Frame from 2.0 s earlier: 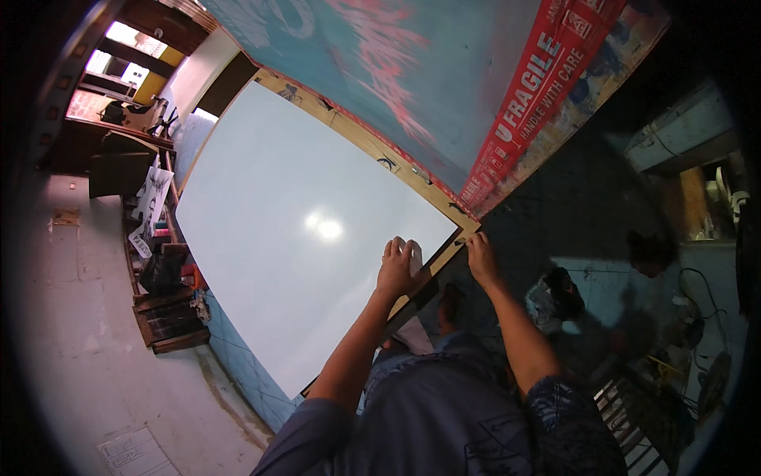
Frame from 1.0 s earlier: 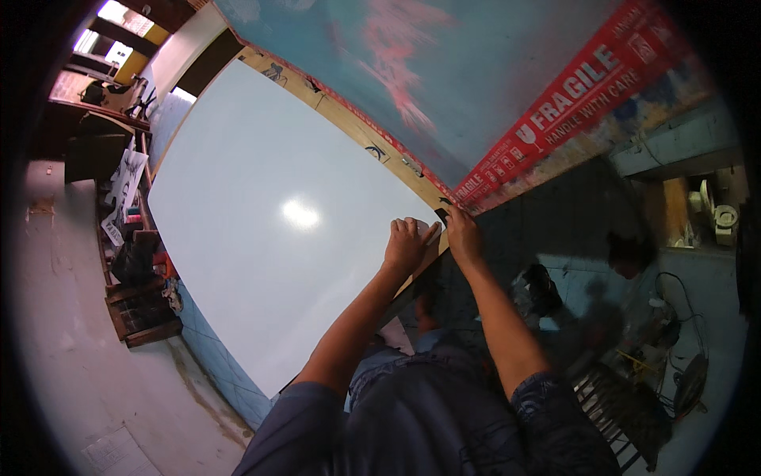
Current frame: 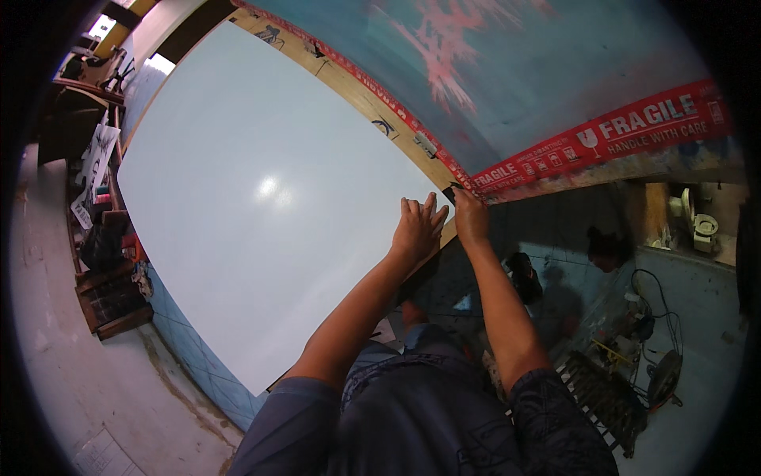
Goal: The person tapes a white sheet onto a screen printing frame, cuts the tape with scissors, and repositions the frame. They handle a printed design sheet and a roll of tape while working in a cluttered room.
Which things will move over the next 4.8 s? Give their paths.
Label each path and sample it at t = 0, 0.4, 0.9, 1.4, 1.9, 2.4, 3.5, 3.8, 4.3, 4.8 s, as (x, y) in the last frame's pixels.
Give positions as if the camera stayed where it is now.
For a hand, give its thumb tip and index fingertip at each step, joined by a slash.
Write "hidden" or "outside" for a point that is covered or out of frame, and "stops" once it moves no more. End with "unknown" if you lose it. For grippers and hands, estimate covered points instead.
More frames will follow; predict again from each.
large glossy white sheet: (264, 196) (264, 196) (265, 195) (266, 197) (265, 198) (233, 195) (233, 195) (233, 195) hidden hidden
wooden screen printing frame with teal mesh: (493, 54) (493, 54) (493, 54) (493, 54) (493, 54) (493, 54) (164, 32) (149, 184) (208, 196) (230, 189)
left hand: (439, 231)/(444, 205) (439, 230)/(441, 201) (447, 222)/(444, 193) (444, 219)/(442, 192) (441, 208)/(441, 185) (308, 332)/(293, 317) outside outside/(177, 465) (229, 398)/(241, 404) (250, 382)/(251, 371)
right hand: (460, 199)/(456, 190) (458, 200)/(455, 192) (453, 206)/(451, 193) (450, 226)/(461, 201) (448, 231)/(459, 201) unknown

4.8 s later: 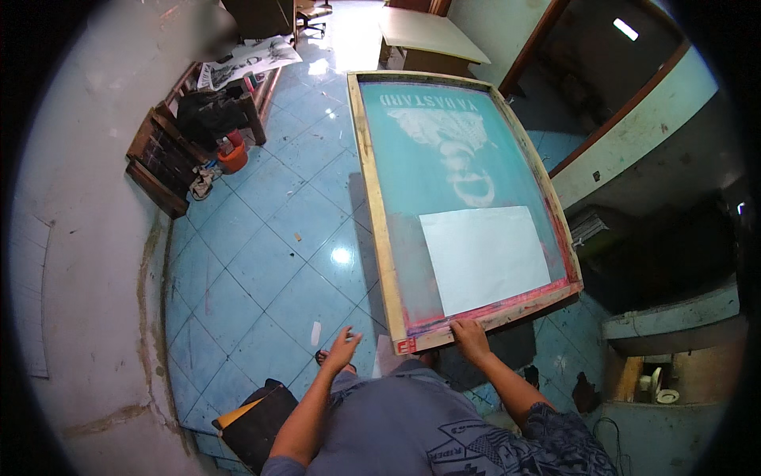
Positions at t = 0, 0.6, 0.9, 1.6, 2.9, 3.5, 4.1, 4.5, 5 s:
left hand: (360, 334)/(351, 328) (228, 391)/(229, 397) (236, 322)/(233, 317) (242, 249)/(240, 249) (331, 176)/(330, 179) (113, 127)/(64, 217) (265, 164)/(315, 251) (276, 271)/(278, 269) (194, 292)/(193, 296)
right hand: (457, 333)/(453, 325) (446, 315)/(453, 291) (446, 233)/(470, 227) (432, 230)/(459, 225) (356, 240)/(378, 257) (287, 364)/(297, 373) (303, 367)/(314, 369) (336, 392)/(348, 390) (319, 283)/(330, 278)

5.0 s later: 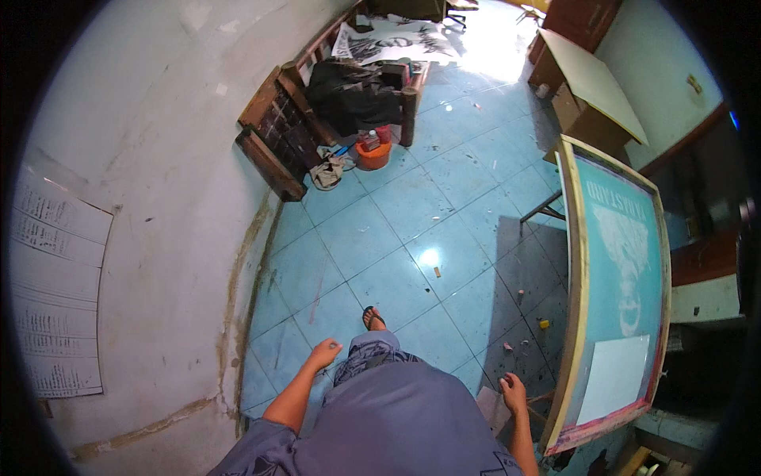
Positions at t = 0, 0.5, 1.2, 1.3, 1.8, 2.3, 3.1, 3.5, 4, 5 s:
dark grey shorts: (353, 98) (353, 98) (353, 98) (353, 98) (357, 99) (355, 86) (299, 32) (310, 46) (308, 3) (369, 68)
left hand: (342, 345)/(336, 344) (286, 281)/(283, 286) (310, 150)/(305, 153) (315, 117)/(309, 118) (333, 77)/(328, 67) (329, 63)/(329, 62) outside outside outside (363, 30)/(364, 39)
right hand: (500, 380)/(505, 372) (458, 332)/(465, 327) (419, 115)/(420, 119) (418, 130)/(421, 133) (407, 207)/(414, 216) (400, 178)/(407, 187) (342, 76)/(341, 74) (373, 67)/(386, 59) (336, 39)/(340, 37) (364, 26)/(363, 17)

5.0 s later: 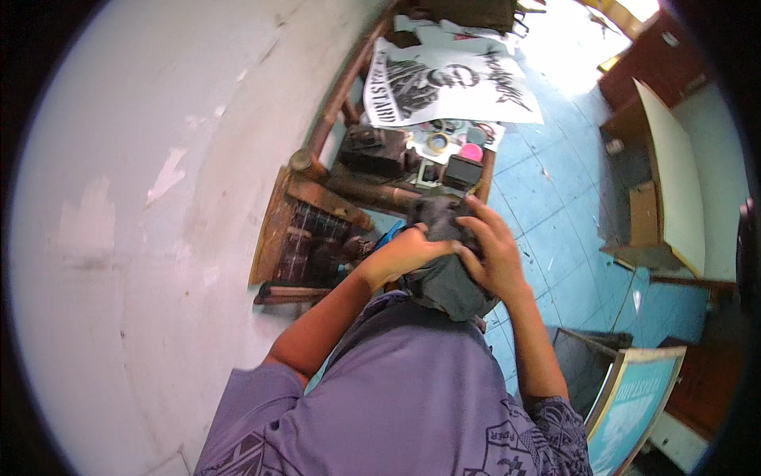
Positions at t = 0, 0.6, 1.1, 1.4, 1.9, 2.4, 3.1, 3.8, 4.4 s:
dark grey shorts: (446, 262) (450, 252) (450, 269) (427, 283) (412, 290) (407, 287) (327, 189) (339, 190) (361, 180)
yellow paintbrush with blue label and red tip: hidden hidden hidden hidden hidden (447, 270) (525, 250) (490, 254) (473, 200)
left hand: (456, 245)/(451, 240) (444, 255)/(409, 232) (432, 281)/(411, 261) (420, 283)/(405, 269) (403, 298)/(384, 293) (385, 302)/(377, 290) (284, 118)/(284, 123) (313, 142)/(304, 140) (332, 293)/(325, 291)
right hand: (462, 247)/(462, 221) (480, 237)/(488, 239) (502, 220)/(504, 225) (455, 273)/(454, 264) (463, 290)/(456, 298) (450, 273)/(450, 267) (540, 285)/(538, 283) (505, 289)/(501, 287) (483, 221)/(479, 218)

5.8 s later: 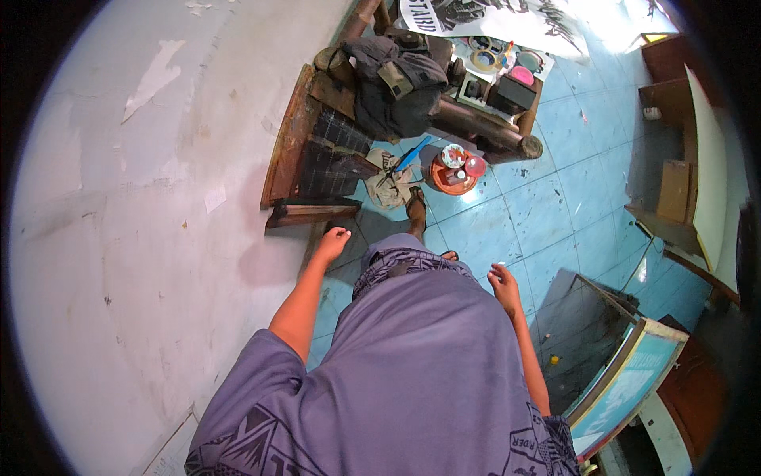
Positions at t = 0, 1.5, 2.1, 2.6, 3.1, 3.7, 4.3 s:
long wooden squeegee with green blade: (313, 214) (329, 223) (401, 305) (543, 398) (580, 423) (597, 402) (596, 397)
left hand: (350, 232)/(346, 231) (304, 219)/(297, 211) (389, 263)/(385, 250) (588, 368)/(586, 357) (636, 349)/(629, 348) (642, 336)/(636, 334) (633, 331)/(631, 320)
right hand: (490, 276)/(493, 267) (423, 361)/(433, 359) (420, 367)/(426, 366) (477, 418)/(476, 406) (536, 452)/(536, 446) (563, 427)/(560, 425) (555, 422)/(553, 420)

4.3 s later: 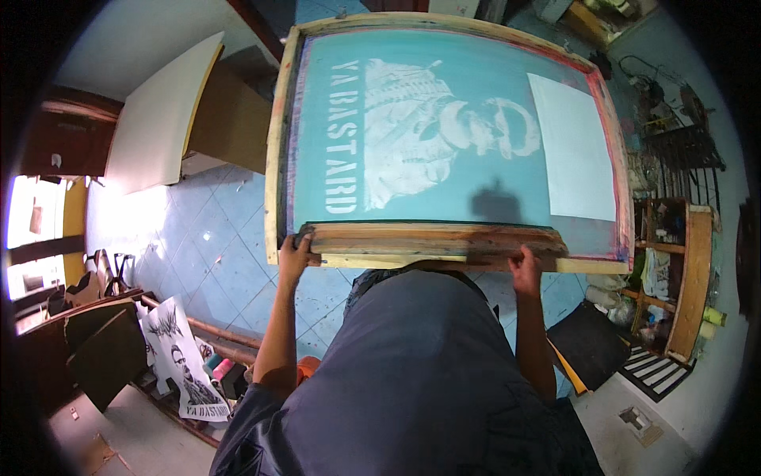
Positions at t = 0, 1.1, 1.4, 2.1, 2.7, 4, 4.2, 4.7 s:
long wooden squeegee with green blade: (430, 242) (439, 228) (430, 232) (440, 219) (550, 114) (332, 136) (299, 144) (293, 141)
left hand: (307, 236)/(302, 240) (310, 222)/(298, 237) (312, 230)/(298, 242) (298, 212)/(303, 231) (299, 231)/(302, 233) (359, 160)/(337, 153) (297, 157)/(293, 152) (279, 152)/(280, 144)
right hand: (515, 249)/(516, 245) (512, 236)/(547, 222) (509, 248)/(540, 223) (496, 229)/(497, 215) (559, 175)/(570, 177) (337, 183)/(348, 168) (293, 197)/(302, 168) (450, 228)/(453, 208)

